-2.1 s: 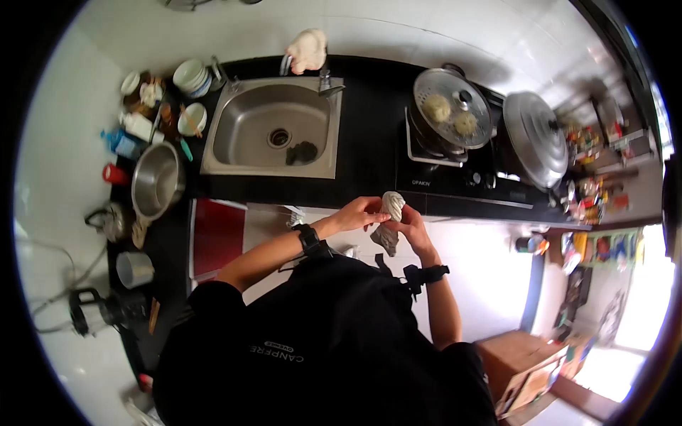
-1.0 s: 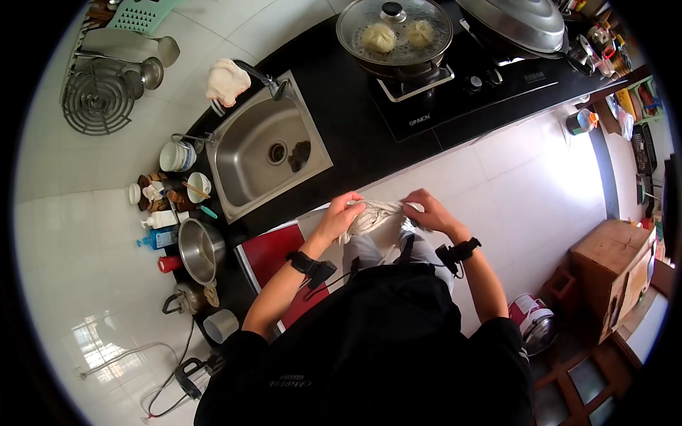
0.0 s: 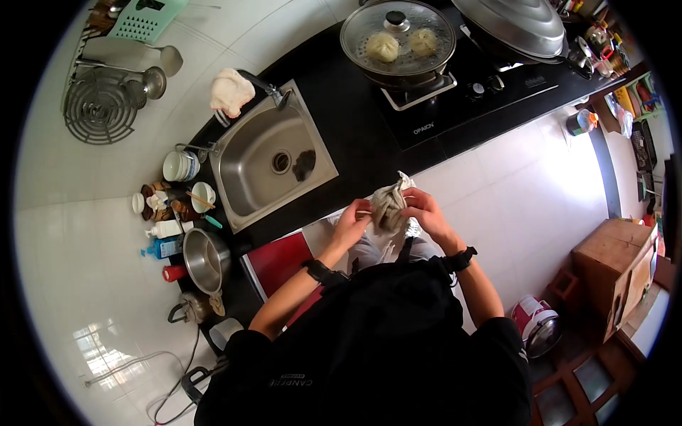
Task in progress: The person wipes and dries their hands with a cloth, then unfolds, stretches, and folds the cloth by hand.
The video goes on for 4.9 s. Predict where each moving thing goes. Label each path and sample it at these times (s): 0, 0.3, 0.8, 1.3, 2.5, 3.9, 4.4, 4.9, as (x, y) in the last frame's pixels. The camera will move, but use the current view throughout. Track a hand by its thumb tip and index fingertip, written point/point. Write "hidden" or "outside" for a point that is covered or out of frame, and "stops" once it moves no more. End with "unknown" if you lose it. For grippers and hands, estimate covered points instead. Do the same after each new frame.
grey and white striped cloth: (389, 207) (397, 213) (392, 220) (387, 213) (376, 220) (394, 226) stops
left hand: (370, 216)/(370, 204) (389, 226)/(385, 209) (374, 210)/(381, 210) (366, 225)/(371, 217) (354, 230)/(355, 220) (358, 254)/(368, 242) (360, 249)/(363, 242) (352, 240)/(357, 234)
right hand: (401, 212)/(397, 197) (405, 216)/(402, 201) (408, 201)/(406, 195) (402, 193)/(395, 190) (400, 217)/(399, 211) (428, 209)/(421, 206) (423, 215)/(418, 214) (426, 220)/(421, 217)

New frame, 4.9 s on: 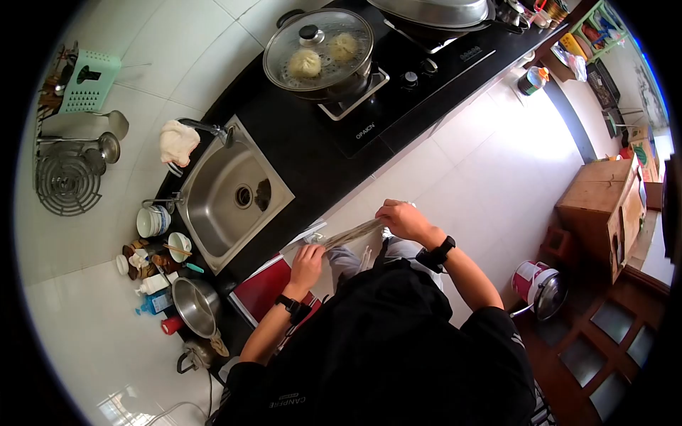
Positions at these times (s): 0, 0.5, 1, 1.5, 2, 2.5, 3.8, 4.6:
grey and white striped cloth: (352, 234) (360, 246) (329, 186) (349, 165) (421, 116) (425, 110) (305, 210) (326, 159)
left hand: (321, 256)/(324, 250) (328, 262)/(336, 251) (294, 198)/(282, 179) (339, 212)/(337, 179) (409, 157)/(419, 132) (411, 148)/(424, 128) (290, 252)/(295, 231) (330, 183)/(315, 157)
right hand: (384, 220)/(380, 218) (388, 223)/(388, 222) (364, 149)/(368, 142) (364, 161)/(383, 144) (432, 104)/(446, 92) (433, 98)/(447, 87) (298, 210)/(304, 188) (321, 166)/(327, 146)

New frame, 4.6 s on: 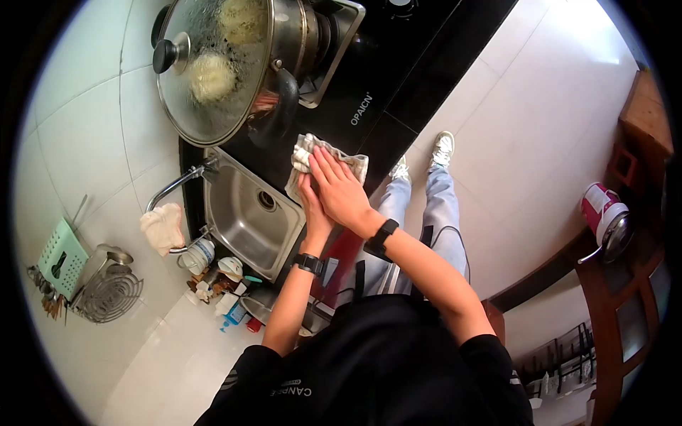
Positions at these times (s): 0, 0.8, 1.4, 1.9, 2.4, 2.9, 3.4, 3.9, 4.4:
grey and white striped cloth: (323, 168) (261, 134) (327, 151) (452, 51) (463, 19) (402, 108) (329, 217) (306, 245) (305, 249)
left hand: (342, 190)/(309, 169) (275, 140)/(260, 127) (347, 170)/(333, 141) (468, 87)/(454, 42) (487, 51)/(483, 11) (414, 140)/(408, 104) (340, 238)/(330, 218) (333, 262)/(313, 245) (332, 263)/(308, 251)
right hand: (319, 185)/(315, 155) (249, 141)/(252, 120) (332, 170)/(317, 147) (484, 63)/(478, 27) (495, 34)/outside (423, 118)/(417, 81) (340, 233)/(326, 213) (319, 251)/(310, 239) (321, 252)/(310, 239)

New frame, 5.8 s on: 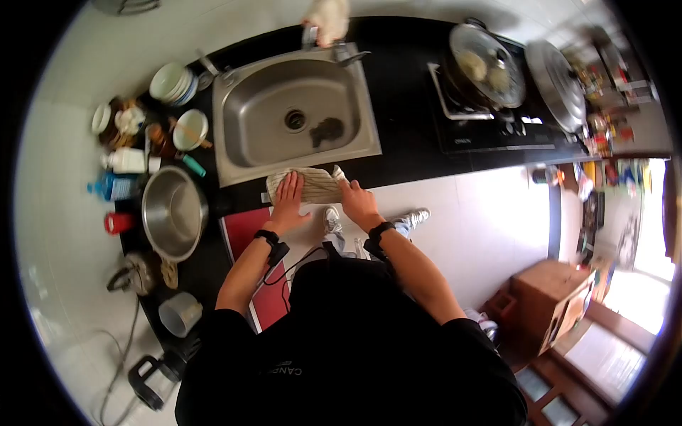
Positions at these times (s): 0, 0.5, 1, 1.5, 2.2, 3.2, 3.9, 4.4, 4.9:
grey and white striped cloth: (310, 185) (406, 180) (463, 168) (508, 162) (526, 155) (526, 156) (506, 157) (551, 160) (549, 160)
left hand: (310, 213)/(299, 176) (384, 207)/(402, 169) (429, 201)/(448, 177) (492, 190)/(498, 174) (508, 182)/(515, 166) (499, 187)/(510, 164) (471, 183)/(480, 166) (540, 178)/(543, 167) (539, 179)/(543, 166)
right hand: (347, 195)/(343, 185) (431, 200)/(435, 195) (466, 174)/(481, 166) (504, 168)/(517, 160) (528, 159)/(539, 154) (527, 158)/(539, 155) (515, 165)/(526, 160) (549, 162)/(557, 159) (545, 161)/(555, 156)

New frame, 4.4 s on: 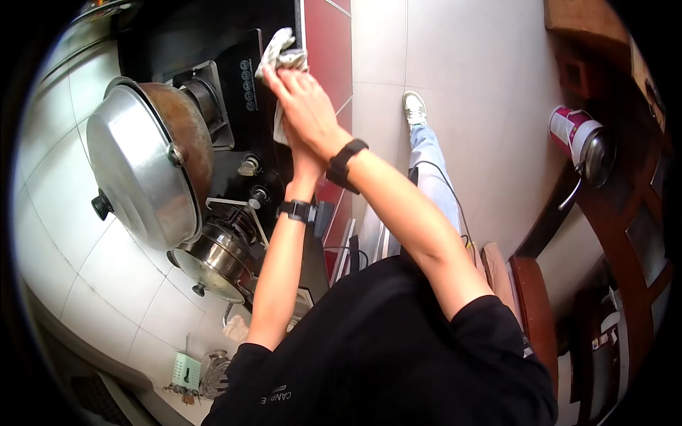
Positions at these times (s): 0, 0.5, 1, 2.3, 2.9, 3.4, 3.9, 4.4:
grey and white striped cloth: (282, 77) (283, 82) (303, 211) (292, 177) (295, 181) (292, 171) (296, 154) (330, 119)
left hand: (330, 119)/(305, 96) (331, 125)/(301, 100) (339, 243)/(311, 219) (330, 219)/(316, 190) (335, 213)/(312, 189) (338, 205)/(311, 179) (332, 176)/(296, 157) (336, 142)/(321, 129)
right hand: (286, 96)/(270, 67) (288, 105)/(266, 77) (305, 227)/(289, 211) (309, 192)/(288, 180) (311, 193)/(287, 182) (309, 185)/(293, 168) (304, 154)/(307, 140) (349, 129)/(351, 107)

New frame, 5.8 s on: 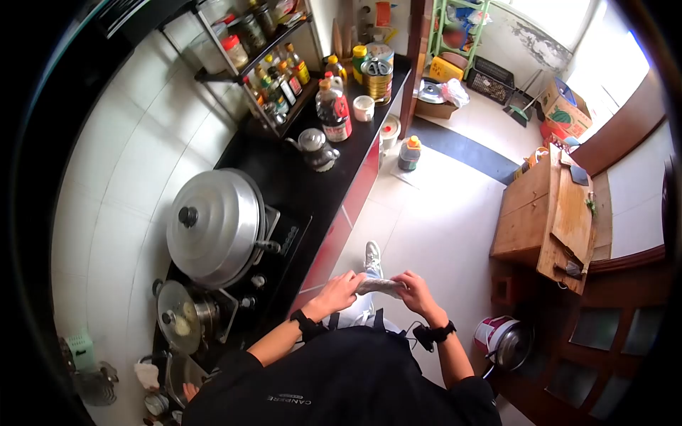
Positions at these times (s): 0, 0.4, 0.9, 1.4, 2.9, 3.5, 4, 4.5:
grey and white striped cloth: (379, 285) (423, 242) (451, 197) (476, 150) (522, 78) (548, 62) (575, 80) (595, 91)
left hand: (355, 297)/(364, 275) (414, 251)/(417, 237) (442, 190)/(452, 186) (454, 135)/(451, 132) (491, 67)/(493, 65) (524, 46)/(525, 45) (559, 68)/(561, 69) (584, 86)/(586, 86)
right hand: (396, 289)/(393, 281) (410, 244)/(416, 246) (453, 208)/(454, 203) (500, 170)/(496, 162) (545, 86)/(548, 87) (566, 76)/(567, 76) (592, 94)/(592, 96) (605, 97)/(607, 99)

